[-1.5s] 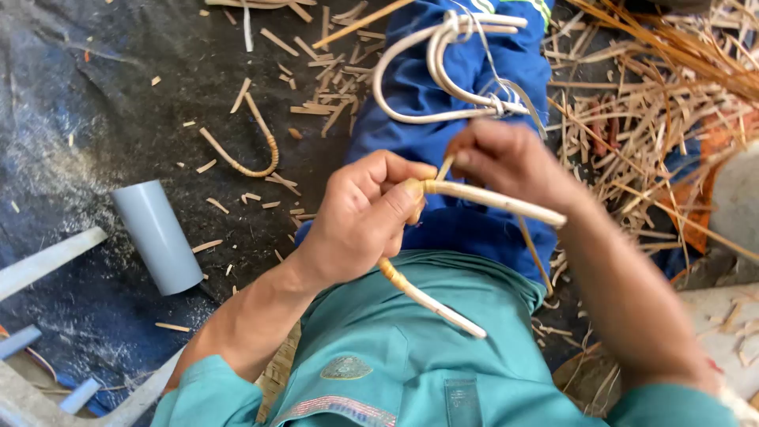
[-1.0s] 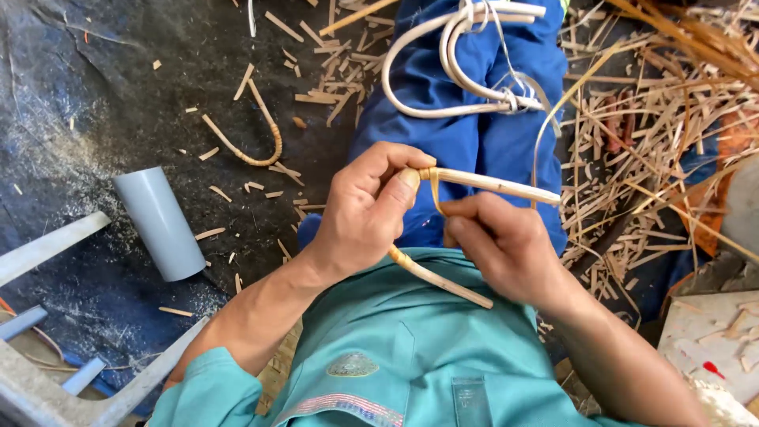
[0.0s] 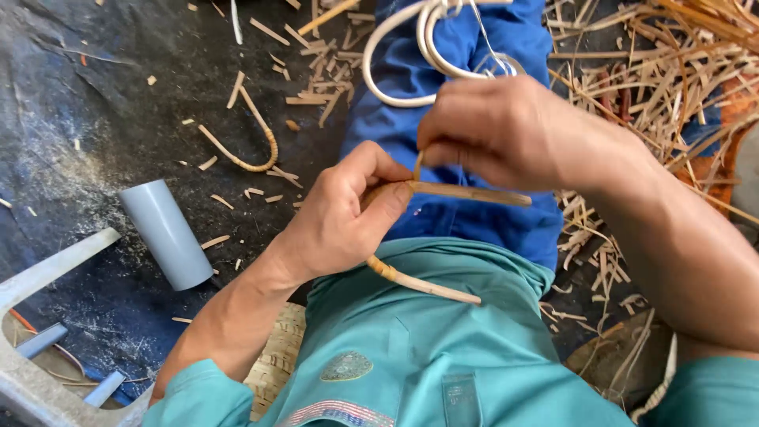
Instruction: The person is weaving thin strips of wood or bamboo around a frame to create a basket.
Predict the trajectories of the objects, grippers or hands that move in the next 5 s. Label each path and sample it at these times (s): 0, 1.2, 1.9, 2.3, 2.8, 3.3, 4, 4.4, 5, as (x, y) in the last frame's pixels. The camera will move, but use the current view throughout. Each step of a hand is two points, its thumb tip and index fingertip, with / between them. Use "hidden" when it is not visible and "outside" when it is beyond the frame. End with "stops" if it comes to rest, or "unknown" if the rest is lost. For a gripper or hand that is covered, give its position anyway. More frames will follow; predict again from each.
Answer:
U-shaped rattan handle with wrapped bend: (385, 231) (395, 223) (423, 153) (417, 149) (390, 152) (389, 146) (390, 149) (399, 154) (371, 171)
thin yellow binding strip: (419, 166) (439, 167) (437, 195) (441, 188) (442, 172) (436, 158) (435, 161) (435, 165) (458, 175)
left hand: (408, 191)/(405, 187) (406, 182)/(422, 169) (423, 184)/(432, 157) (424, 179)/(427, 159) (421, 171)/(410, 149) (415, 165)/(408, 144) (415, 171)/(412, 140) (419, 174)/(412, 145) (342, 137)/(360, 113)
right hand: (430, 162)/(431, 148) (449, 168)/(443, 160) (450, 230)/(444, 210) (443, 211)/(432, 205) (455, 182)/(438, 155) (447, 166)/(432, 143) (445, 167)/(429, 145) (447, 169)/(429, 150) (528, 228)/(526, 225)

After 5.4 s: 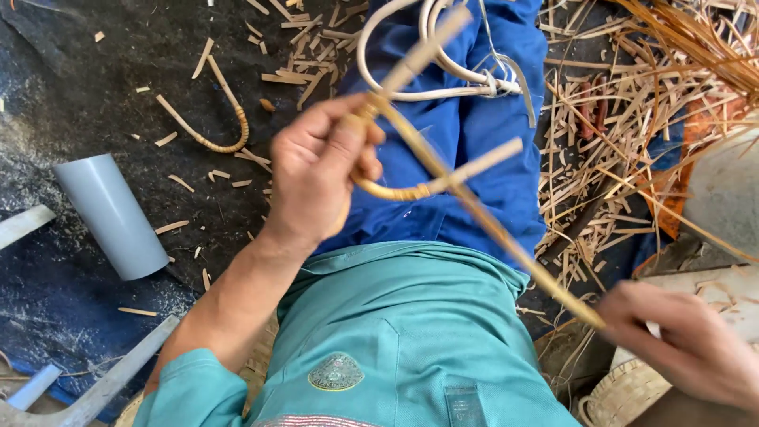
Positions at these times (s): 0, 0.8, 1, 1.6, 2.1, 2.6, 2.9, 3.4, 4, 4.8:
U-shaped rattan handle with wrapped bend: (377, 168) (433, 219) (430, 217) (429, 216) (425, 216) (428, 213) (432, 213) (433, 213) (432, 212) (440, 192)
thin yellow binding strip: (486, 219) (487, 102) (504, 99) (569, 101) (574, 126) (577, 130) (546, 141) (522, 147) (522, 150) (526, 130)
left hand: (355, 120)/(372, 102) (451, 189)/(466, 185) (450, 185)/(459, 180) (446, 187)/(450, 183) (441, 185)/(451, 169) (438, 194)/(455, 174) (441, 192)/(458, 172) (444, 192)/(459, 176) (442, 191)/(458, 176) (437, 184)/(453, 166)
right hand: (611, 312)/(606, 299) (476, 162)/(476, 149) (478, 144)/(482, 142) (534, 124)/(530, 121) (540, 151)/(543, 132) (519, 157)/(512, 149) (502, 165)/(504, 154) (483, 178)/(476, 171) (526, 168)/(516, 140) (429, 214)/(429, 212)

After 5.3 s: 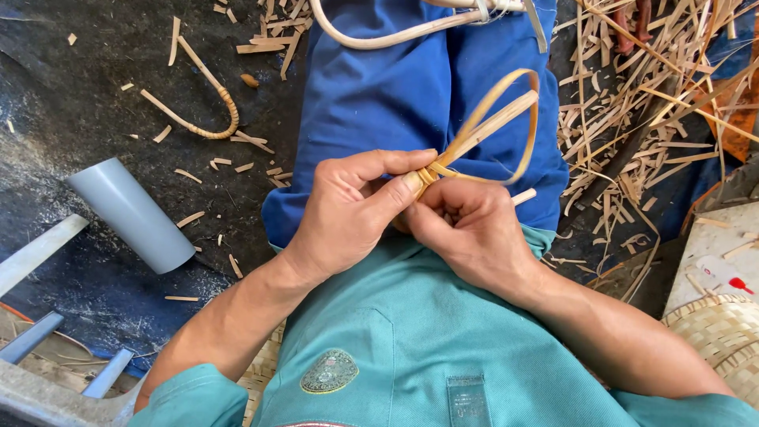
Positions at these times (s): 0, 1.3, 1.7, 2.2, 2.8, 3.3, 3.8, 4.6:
U-shaped rattan handle with wrapped bend: (415, 187) (428, 215) (438, 210) (428, 208) (402, 199) (422, 220) (429, 222) (373, 109)
thin yellow binding strip: (504, 95) (449, 284) (453, 284) (447, 282) (419, 275) (415, 283) (400, 284) (399, 220)
left hand: (415, 179)/(433, 155) (432, 202)/(452, 186) (437, 203)/(453, 183) (423, 199)/(441, 179) (399, 173)/(420, 168) (410, 209)/(417, 216) (422, 222)/(449, 226) (305, 63)/(340, 47)
right hand: (410, 208)/(414, 221) (477, 199)/(496, 226) (458, 214)/(465, 216) (465, 222)/(494, 245) (436, 176)/(428, 168) (433, 178)/(420, 165) (409, 192)/(396, 163) (385, 167)/(406, 186)

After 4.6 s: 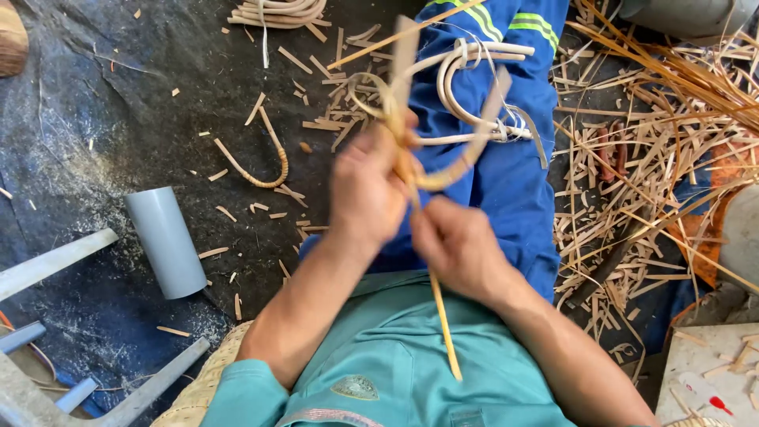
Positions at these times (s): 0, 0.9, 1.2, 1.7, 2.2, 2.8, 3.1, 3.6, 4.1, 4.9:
U-shaped rattan handle with wrapped bend: (421, 166) (432, 166) (385, 177) (384, 155) (417, 180) (457, 230) (454, 228) (414, 174) (372, 168) (375, 174)
thin yellow binding strip: (427, 255) (423, 174) (379, 176) (377, 165) (430, 207) (477, 277) (477, 277) (407, 203) (361, 178) (475, 254)
left hand: (380, 126)/(406, 120) (415, 149)/(435, 138) (352, 147)/(373, 139) (336, 89)/(357, 129) (412, 155)/(424, 155) (479, 246)/(468, 212) (469, 246)/(460, 214) (411, 177)/(401, 163) (353, 108)/(364, 127) (369, 112)/(359, 145)
right hand: (422, 210)/(435, 228) (430, 186)/(439, 189) (387, 186)/(410, 197) (384, 174)/(407, 184) (436, 205)/(446, 210) (510, 157)/(491, 170) (496, 162)/(482, 173) (426, 190)/(430, 182) (364, 177)/(387, 182) (386, 193)/(395, 196)

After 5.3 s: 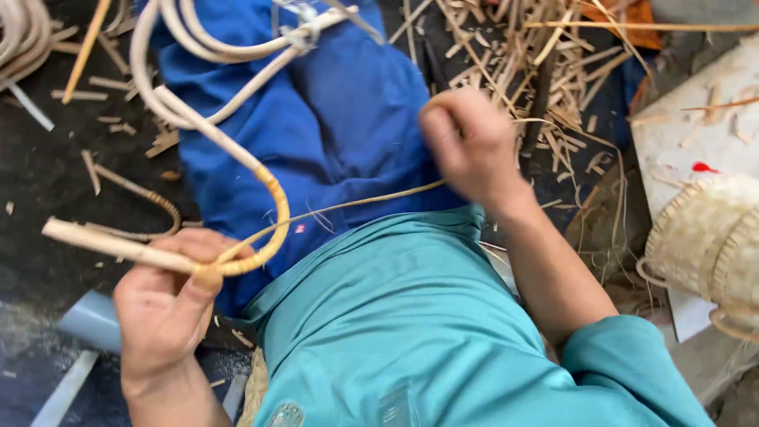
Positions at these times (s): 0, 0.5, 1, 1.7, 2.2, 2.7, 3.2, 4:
U-shaped rattan handle with wrapped bend: (255, 251) (199, 260) (227, 115) (282, 132) (282, 136) (62, 207) (179, 243) (174, 283)
thin yellow binding strip: (344, 206) (328, 188) (307, 1) (351, 1) outside outside hidden hidden
scissors with brass-colored handles: (436, 81) (436, 81) (576, 170) (367, 233) (383, 226) (504, 105) (492, 144) (479, 184)
left hand: (214, 275)/(213, 262) (50, 312)/(99, 295) (186, 215)/(141, 194) (255, 217)/(221, 207) (258, 221)/(224, 218) (14, 252)/outside (150, 262)/(149, 258) (84, 221)/(69, 212)
right hand: (427, 114)/(429, 113) (468, 160)/(489, 145) (550, 185)/(562, 161) (411, 255)/(429, 188) (415, 254)/(445, 209) (489, 126)/(520, 123) (474, 176)/(479, 167) outside

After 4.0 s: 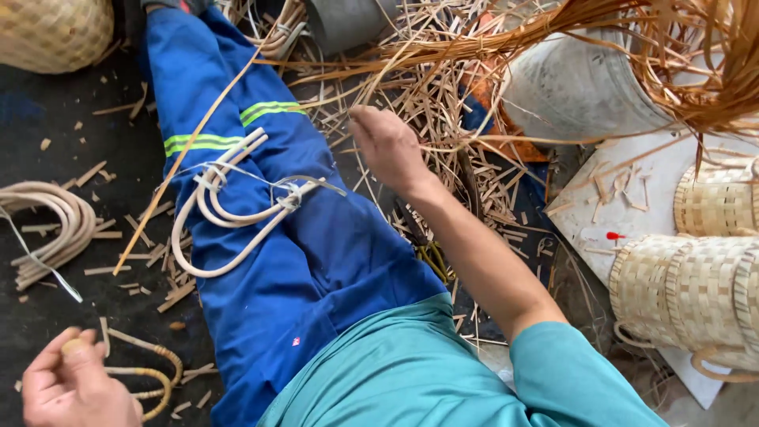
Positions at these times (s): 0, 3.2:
long golden rattan strip: (377, 81) (525, 198)
left hand: (81, 343)/(68, 338) (449, 256)/(446, 189)
right hand: (352, 125)/(352, 113) (623, 188)/(603, 175)

